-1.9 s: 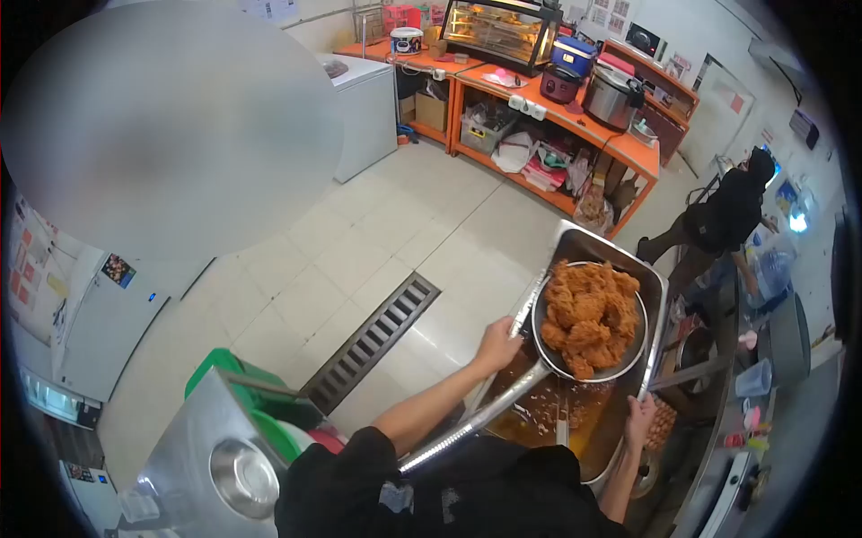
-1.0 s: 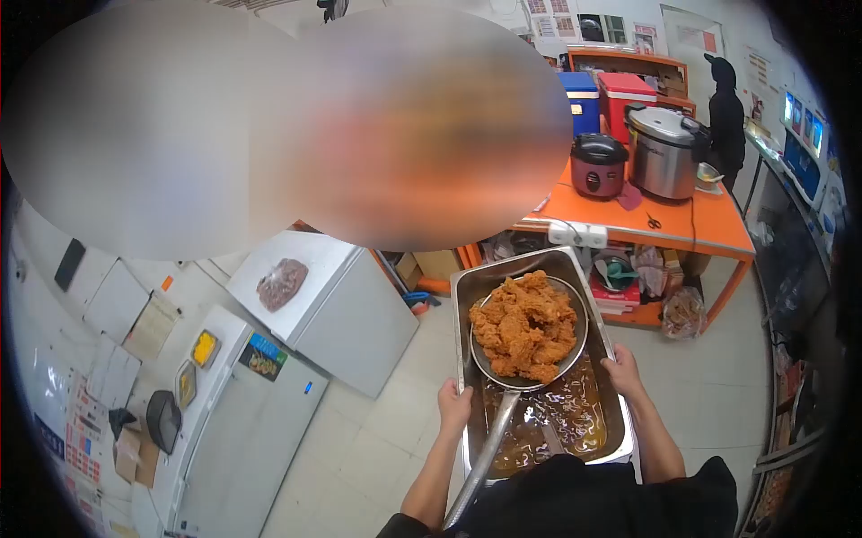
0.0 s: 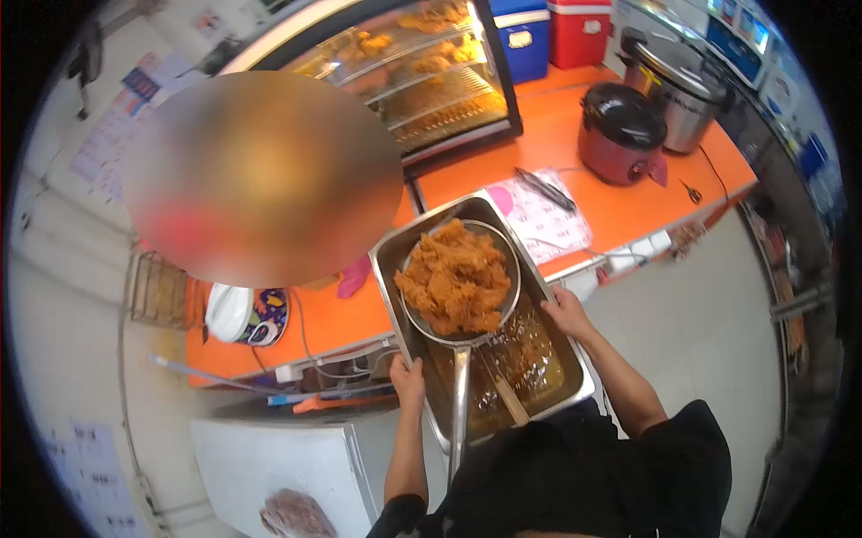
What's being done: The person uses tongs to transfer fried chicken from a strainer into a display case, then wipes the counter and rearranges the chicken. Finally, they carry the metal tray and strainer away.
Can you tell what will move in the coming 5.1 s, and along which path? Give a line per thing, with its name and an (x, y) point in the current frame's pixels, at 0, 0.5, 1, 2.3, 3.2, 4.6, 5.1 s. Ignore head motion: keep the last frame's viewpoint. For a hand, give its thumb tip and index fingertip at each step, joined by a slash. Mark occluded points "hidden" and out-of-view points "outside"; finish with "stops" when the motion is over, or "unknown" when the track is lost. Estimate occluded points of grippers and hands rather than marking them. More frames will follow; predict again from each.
deep rectangular metal tray: (481, 320) (469, 249) (476, 235) stops
long-handled metal strainer: (459, 281) (454, 212) stops
metal tongs with black grips: (545, 190) (545, 190) (549, 179) (647, 371) (586, 330) (671, 333) (602, 203)
small gray-green lidded container: hidden (371, 213) (371, 213) (560, 154) (561, 188) stops
sliding glass display case door: (330, 141) (330, 141) (330, 141) (330, 141) (330, 141) (295, 140) (355, 120)
flat-handled metal utensil: (509, 398) (475, 298) (491, 277) stops
left hand: (420, 359)/(417, 363) (409, 271)/(406, 277) (390, 255)/(390, 264) (570, 174)/(551, 140) (386, 301)/(386, 297) (271, 147)/(245, 138) (323, 124)/(305, 103)
right hand: (542, 302)/(542, 299) (546, 207)/(556, 211) (564, 196)/(566, 184) (622, 398)/(634, 391) (573, 341)/(568, 339) (654, 342)/(652, 358) (588, 219)/(605, 216)

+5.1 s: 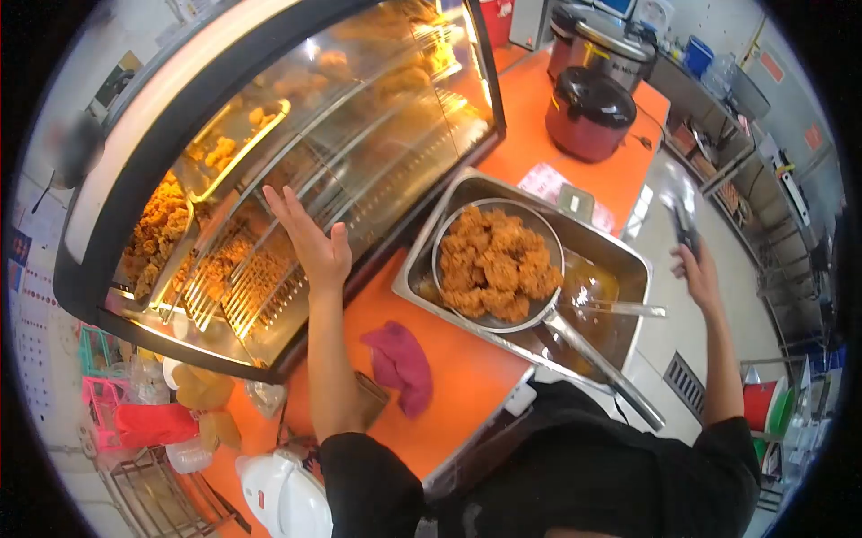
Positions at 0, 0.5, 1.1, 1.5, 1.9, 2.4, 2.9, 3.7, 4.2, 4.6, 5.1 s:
metal tongs with black grips: (684, 229) (599, 271) (558, 297) (579, 295) (394, 313) (247, 296) (552, 305) (540, 297) (525, 293) (534, 296) (355, 295)
sliding glass display case door: (323, 195) (378, 130) stops
pink cloth: (400, 364) (392, 354) (408, 381) stops
fried chicken piece: hidden (549, 276) (541, 277) (544, 275) (347, 296) hidden hidden hidden hidden hidden hidden
fried chicken piece: hidden hidden hidden hidden hidden hidden hidden (498, 275) (497, 280) (497, 282) (291, 276)
left hand: (344, 225)/(282, 192) (419, 358)/(391, 347) (437, 390)/(412, 383) (430, 389)/(409, 383) (433, 397)/(406, 385) (429, 398)/(404, 387) (433, 396)/(411, 386) unknown
right hand: (683, 247)/(683, 236) (620, 284)/(615, 272) (572, 316)/(578, 297) (601, 312)/(595, 301) (435, 330)/(432, 318) (264, 304)/(254, 277) (567, 340)/(564, 326) (563, 327)/(564, 305) (547, 320)/(553, 304) (556, 309)/(557, 320) (383, 303)/(395, 325)

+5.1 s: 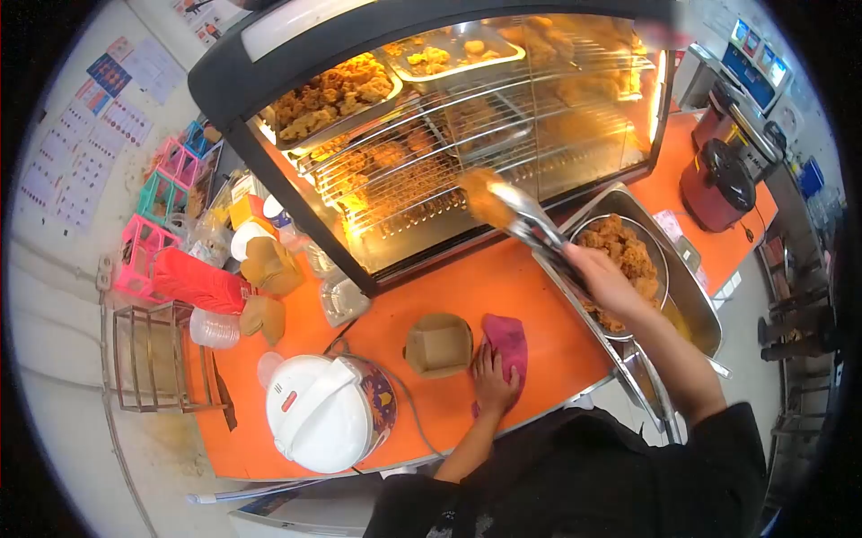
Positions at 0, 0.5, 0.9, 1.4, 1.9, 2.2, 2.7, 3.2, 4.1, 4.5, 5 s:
metal tongs with black grips: (541, 235) (393, 150) (489, 178) (651, 252) (693, 333) (676, 329) (665, 344) (658, 345) (498, 264) (687, 323) (642, 348)
pink cloth: (504, 350) (506, 351) (520, 358) (508, 362) stops
fried chicken piece: hidden hidden hidden hidden (661, 308) (659, 304) (654, 303) (644, 295) hidden hidden hidden
right hand: (569, 250)/(560, 275) (402, 186)/(404, 175) (361, 332)/(362, 299) (670, 304)/(652, 279) (707, 356)/(707, 345) (690, 348)/(689, 337) (671, 348)/(672, 372) (672, 372)/(662, 362) (516, 299)/(513, 283) (687, 363)/(694, 348) (644, 346)/(641, 353)

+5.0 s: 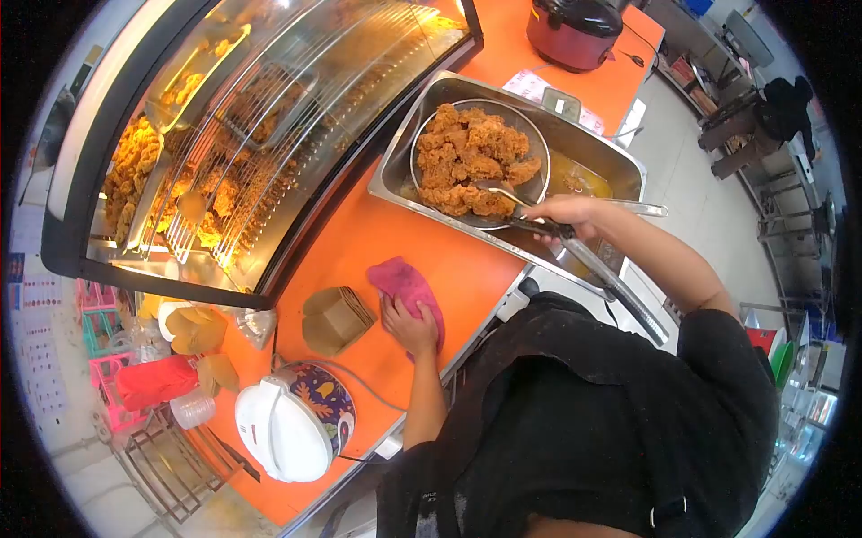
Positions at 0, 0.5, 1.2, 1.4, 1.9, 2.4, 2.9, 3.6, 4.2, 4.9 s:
metal tongs with black grips: (528, 213) (527, 224) (332, 210) (231, 211) (234, 195) (564, 179) (518, 208) (486, 206) (256, 201) (567, 181)
fried chicken piece: (490, 203) (483, 192) (258, 214) (176, 215) (181, 181) hidden hidden hidden hidden hidden
fried chicken piece: hidden hidden hidden hidden hidden (486, 205) (485, 209) (427, 191) (231, 188) hidden
right hand: (527, 209)/(531, 218) (553, 235)/(553, 262) (362, 207)/(377, 229) (237, 199)/(266, 227) (240, 207)/(243, 218) (584, 209)/(579, 183) (537, 217)/(544, 218) (519, 232)/(507, 193) (249, 208)/(261, 208) (582, 207)/(582, 180)

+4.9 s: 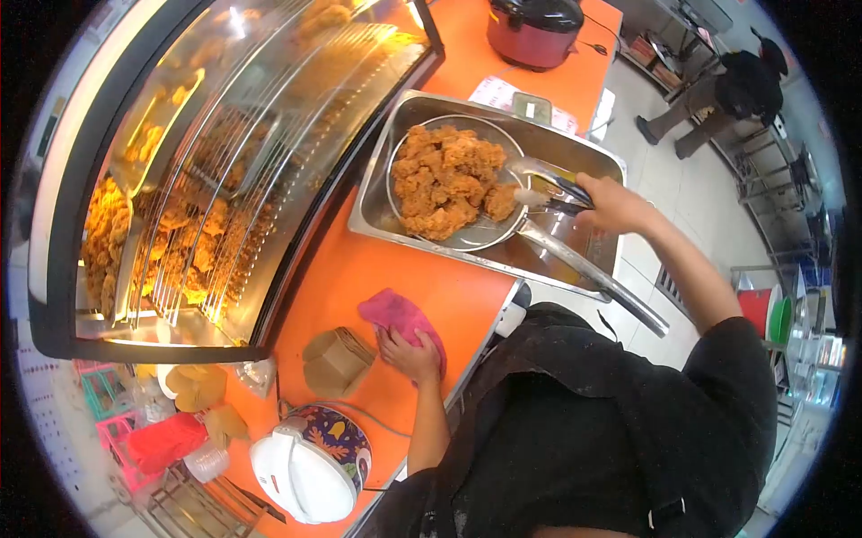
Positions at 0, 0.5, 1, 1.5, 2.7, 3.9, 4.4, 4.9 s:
metal tongs with black grips: (552, 188) (532, 178) (528, 213) (338, 260) (533, 169) (321, 262) (184, 214) (318, 294)
pink cloth: (401, 320) (403, 321) (400, 322) (384, 330) (399, 324) (382, 331) stops
fried chicken piece: (501, 200) (501, 200) (504, 203) (274, 269) hidden hidden hidden hidden
fried chicken piece: hidden hidden hidden hidden (472, 156) (255, 258) hidden hidden
right hand: (571, 214)/(567, 185) (566, 196)/(559, 185) (540, 219)/(550, 217) (365, 255)/(392, 270) (554, 195)/(551, 176) (358, 261)/(371, 281) (183, 208)/(188, 237) (350, 305)/(347, 311)

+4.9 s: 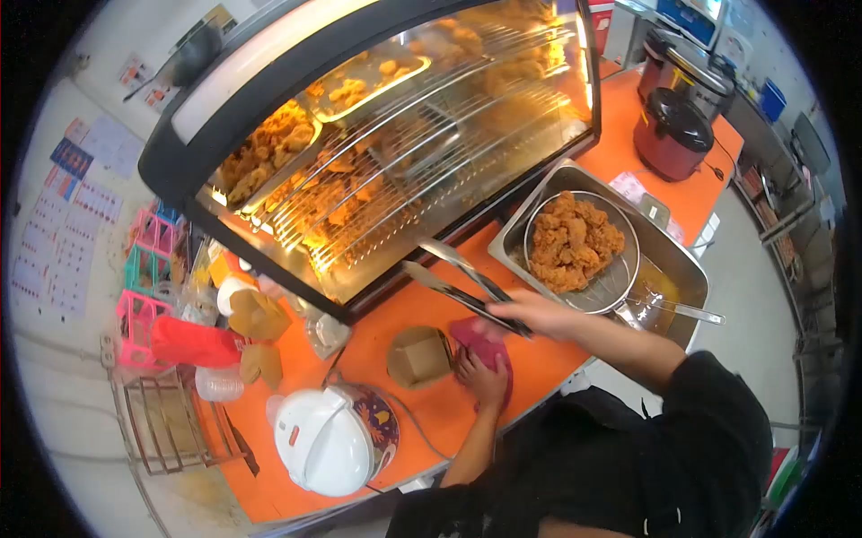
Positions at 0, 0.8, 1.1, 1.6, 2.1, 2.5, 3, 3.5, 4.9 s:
metal tongs with black grips: (465, 286) (650, 273) (638, 276) (620, 286) (612, 302) (599, 299) (600, 307) (611, 311) (583, 303)
sliding glass display case door: (505, 101) (520, 127) (531, 142) stops
pink cloth: (482, 347) (546, 350) (546, 350) (504, 352) (498, 352) (489, 352) (484, 352) stops
left hand: (499, 354)/(476, 344) (468, 169)/(447, 178) (520, 322)/(492, 307) (509, 357)/(487, 351) stops
right hand: (491, 306)/(478, 311) (660, 303)/(663, 287) (656, 300)/(658, 282) (622, 281)/(624, 296) (632, 313)/(632, 307) (614, 323)/(612, 309) (604, 295)/(597, 324) (632, 335)/(629, 326) (596, 310)/(601, 317)

